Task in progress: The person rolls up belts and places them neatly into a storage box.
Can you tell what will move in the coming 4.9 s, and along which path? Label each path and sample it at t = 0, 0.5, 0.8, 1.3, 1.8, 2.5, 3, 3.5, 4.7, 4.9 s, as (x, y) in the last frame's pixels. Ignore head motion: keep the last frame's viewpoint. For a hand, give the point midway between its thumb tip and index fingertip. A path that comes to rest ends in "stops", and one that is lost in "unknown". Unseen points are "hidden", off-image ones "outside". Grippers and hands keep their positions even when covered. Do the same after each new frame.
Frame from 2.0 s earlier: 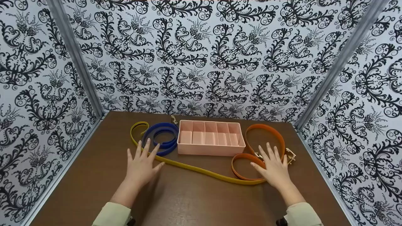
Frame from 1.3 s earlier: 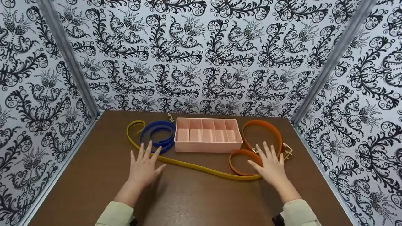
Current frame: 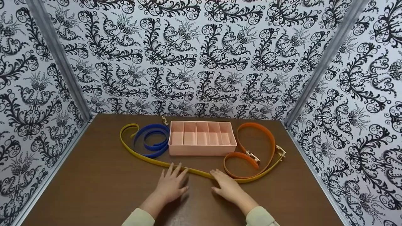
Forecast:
yellow belt: (195, 171) (195, 176) (194, 182) (191, 187) (194, 188) (192, 188) (194, 186) (198, 184) (207, 174) (208, 173)
left hand: (189, 179) (188, 182) (179, 182) (159, 184) (162, 188) (156, 184) (146, 182) (141, 184) (153, 196) (157, 197)
right hand: (212, 181) (212, 184) (213, 187) (216, 190) (226, 189) (231, 197) (243, 193) (249, 185) (226, 187) (218, 187)

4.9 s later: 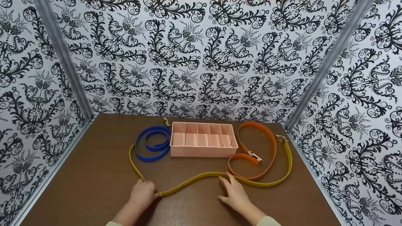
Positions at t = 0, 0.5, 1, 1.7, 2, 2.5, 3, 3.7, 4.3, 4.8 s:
yellow belt: (210, 174) (219, 177) (220, 176) (223, 175) (223, 174) (228, 170) (229, 166) stops
left hand: (158, 198) (175, 200) (169, 185) (139, 175) (135, 171) (140, 174) (145, 176) (145, 176) (155, 179) (160, 181)
right hand: (219, 189) (193, 194) (193, 196) (199, 200) (201, 200) (208, 192) (209, 183) stops

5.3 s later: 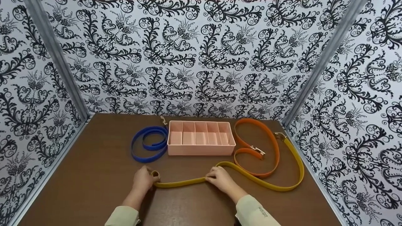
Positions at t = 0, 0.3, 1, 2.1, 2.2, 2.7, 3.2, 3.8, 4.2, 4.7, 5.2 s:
left hand: (157, 178) (161, 177) (167, 180) (173, 180) (174, 180) (175, 180) (175, 179) (183, 178) (184, 176) stops
right hand: (206, 180) (206, 180) (206, 180) (206, 180) (206, 179) (200, 177) (188, 185) (186, 187) (186, 186) (186, 184) (189, 183)

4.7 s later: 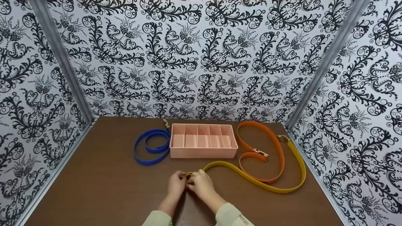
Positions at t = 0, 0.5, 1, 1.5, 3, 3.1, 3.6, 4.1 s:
yellow belt: (227, 164) (230, 171) (231, 175) (232, 186) (230, 187) (231, 188) (197, 188) (195, 188)
left hand: (187, 178) (188, 177) (189, 176) (191, 176) (193, 177) (194, 177) (196, 179) (196, 180)
right hand: (189, 186) (192, 185) (191, 185) (193, 185) (194, 187) (194, 188) (198, 193) (197, 192)

